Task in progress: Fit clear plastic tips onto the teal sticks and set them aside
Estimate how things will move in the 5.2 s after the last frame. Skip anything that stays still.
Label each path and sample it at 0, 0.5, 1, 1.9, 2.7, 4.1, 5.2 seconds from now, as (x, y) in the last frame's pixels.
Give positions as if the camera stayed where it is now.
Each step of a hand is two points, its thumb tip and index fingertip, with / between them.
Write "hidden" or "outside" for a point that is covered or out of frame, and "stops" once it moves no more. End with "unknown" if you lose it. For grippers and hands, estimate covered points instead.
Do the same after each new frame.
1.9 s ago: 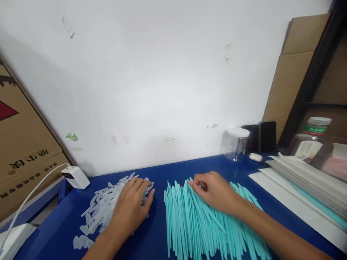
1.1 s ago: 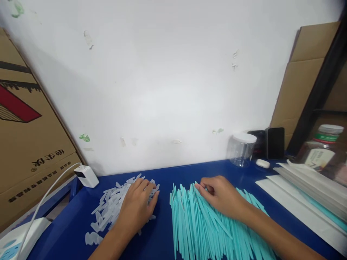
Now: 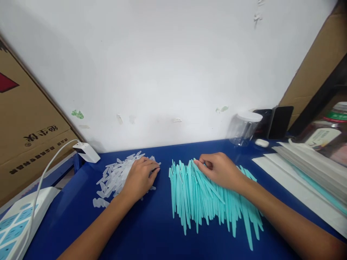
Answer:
teal plastic stick: hidden hidden hidden (205, 180) (191, 172) (193, 178) (209, 151)
clear plastic tip: hidden hidden (162, 183) (166, 180) (167, 168) (175, 177) (195, 149)
left hand: (159, 170)/(162, 169) (158, 167)/(164, 163) (165, 186)/(158, 178) (169, 180)/(164, 181) (166, 164)/(163, 166) (174, 175)/(174, 177) (163, 179)/(160, 177)
right hand: (195, 163)/(210, 172) (196, 162)/(211, 172) (195, 164)/(210, 173) (200, 179)/(210, 182) (191, 170)/(191, 172) (192, 173)/(191, 177) (218, 150)/(214, 149)

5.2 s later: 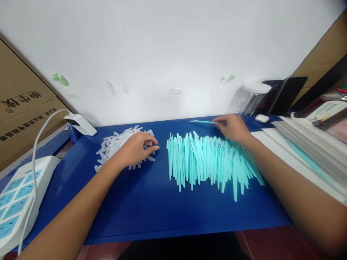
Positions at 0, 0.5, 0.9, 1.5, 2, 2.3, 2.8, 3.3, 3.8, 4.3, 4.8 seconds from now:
teal plastic stick: hidden hidden (201, 144) (198, 139) (192, 139) (191, 145) (192, 142) (190, 144) (192, 147) (190, 139) (207, 127)
clear plastic tip: hidden (158, 150) (163, 140) (168, 140) (172, 141) (175, 145) (173, 143) (175, 145) (176, 146) (173, 137) (194, 122)
left hand: (160, 148)/(157, 147) (161, 151)/(156, 153) (162, 139)/(164, 140) (168, 141)/(169, 141) (169, 142)/(171, 142) (172, 145)/(173, 145) (171, 143)/(172, 142) (175, 145)/(174, 146) (177, 148)/(176, 149) (170, 139)/(169, 134) (169, 141)/(169, 144)
right hand: (216, 123)/(213, 122) (198, 134)/(203, 138) (194, 143)/(200, 144) (191, 138)/(187, 138) (189, 141)/(188, 147) (188, 146)/(186, 152) (189, 144)/(186, 147) (188, 146)/(180, 147) (185, 151)/(176, 148) (190, 139)/(187, 141) (210, 129)/(215, 130)

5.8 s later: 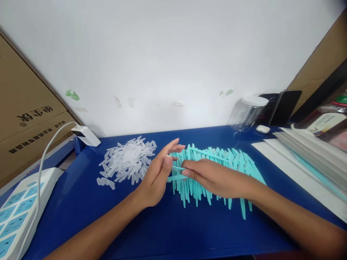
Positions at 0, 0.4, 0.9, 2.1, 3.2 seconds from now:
teal plastic stick: (191, 171) (186, 174) (188, 181) (255, 143) (259, 144)
teal plastic stick: (187, 177) (185, 181) (188, 187) (258, 145) (264, 147)
teal plastic stick: (208, 154) (208, 154) (208, 154) (208, 154) (200, 145)
left hand: (170, 156)/(180, 139) (177, 161)/(183, 144) (178, 169)/(188, 153) (168, 149)/(165, 144) (162, 169)/(157, 170)
right hand: (183, 174)/(194, 182) (182, 183)/(191, 189) (178, 184)/(187, 191) (238, 131)/(248, 133) (200, 148)/(204, 149)

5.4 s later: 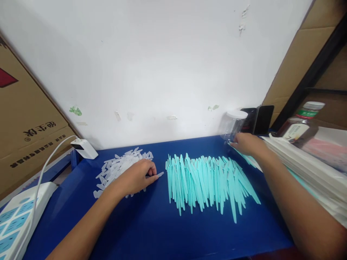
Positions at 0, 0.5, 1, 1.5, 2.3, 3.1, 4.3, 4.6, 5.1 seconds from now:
teal plastic stick: hidden hidden (192, 161) (182, 144) (181, 146) (183, 146) (246, 149) hidden hidden
clear plastic tip: (160, 175) (163, 173) (162, 171) (160, 155) (158, 149) (160, 149) hidden hidden hidden
left hand: (160, 175)/(156, 177) (162, 175)/(159, 176) (162, 171)/(161, 175) (160, 156)/(160, 156) (156, 151)/(156, 149) (157, 152)/(157, 147) (154, 169)/(150, 169) (153, 170)/(151, 172) (155, 166)/(156, 170)

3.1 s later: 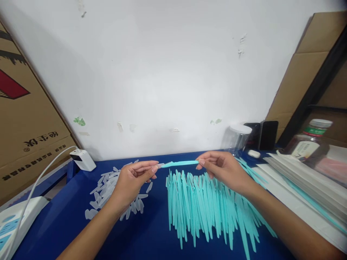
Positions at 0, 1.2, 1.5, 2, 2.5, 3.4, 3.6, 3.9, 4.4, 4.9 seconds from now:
teal plastic stick: (185, 163) (254, 167) hidden hidden hidden hidden hidden hidden hidden hidden
bunch of three teal sticks: hidden hidden hidden (215, 189) (212, 186) (193, 171) (195, 169) (195, 170) (192, 176) (197, 168)
clear plastic tip: hidden hidden (152, 186) (156, 183) (163, 172) (165, 171) (165, 170) (165, 170) (172, 180) (175, 171)
left hand: (158, 168)/(158, 163) (153, 187)/(150, 186) (153, 188)/(150, 190) (155, 183)/(155, 188) (163, 177)/(164, 171) (164, 172)/(163, 171) (163, 171)/(163, 170) (162, 171)/(163, 170) (172, 182)/(171, 180) (149, 200)/(146, 196)
right hand: (198, 160)/(197, 163) (247, 161)/(255, 164) (215, 180)/(241, 182) (211, 197)/(231, 194) (210, 190)/(224, 193) (193, 174)/(203, 180) (194, 171)/(204, 178) (194, 172)/(203, 178) (190, 182)/(198, 184) (194, 170)/(203, 176)

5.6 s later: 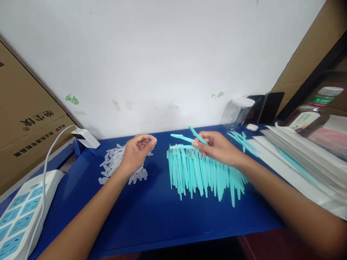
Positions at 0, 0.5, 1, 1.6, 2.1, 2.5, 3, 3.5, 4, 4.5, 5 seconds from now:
bunch of three teal sticks: (194, 142) (194, 142) (192, 147) (194, 147) (193, 152) (191, 153) (198, 138) (192, 149) (188, 160) (186, 166) (190, 145)
clear plastic tip: (173, 147) (173, 147) (172, 156) (173, 159) (172, 167) (170, 166) (175, 143) (172, 166) (173, 188) (173, 195) (163, 153)
clear plastic tip: (151, 140) (159, 141) (164, 145) (164, 145) (167, 151) (170, 152) (178, 130) (169, 149) (164, 161) (164, 168) (169, 135)
clear plastic tip: hidden hidden hidden hidden hidden hidden hidden (158, 144) (171, 150) (175, 156) (184, 131)
left hand: (158, 140)/(155, 141) (162, 143)/(161, 143) (163, 145)/(161, 150) (160, 146)/(159, 153) (164, 147)/(167, 151) (167, 147)/(169, 146) (150, 175)/(149, 171) (158, 142)/(158, 143) (169, 151)/(169, 148) (174, 157)/(174, 154) (159, 142)/(163, 132)
right hand: (191, 144)/(199, 148) (191, 145)/(199, 148) (190, 151)/(202, 154) (193, 153)/(199, 156) (193, 158)/(198, 160) (190, 157)/(195, 159) (194, 140)/(199, 144) (191, 149)/(193, 158) (186, 162)/(188, 172) (185, 168)/(186, 179) (190, 147)/(186, 158)

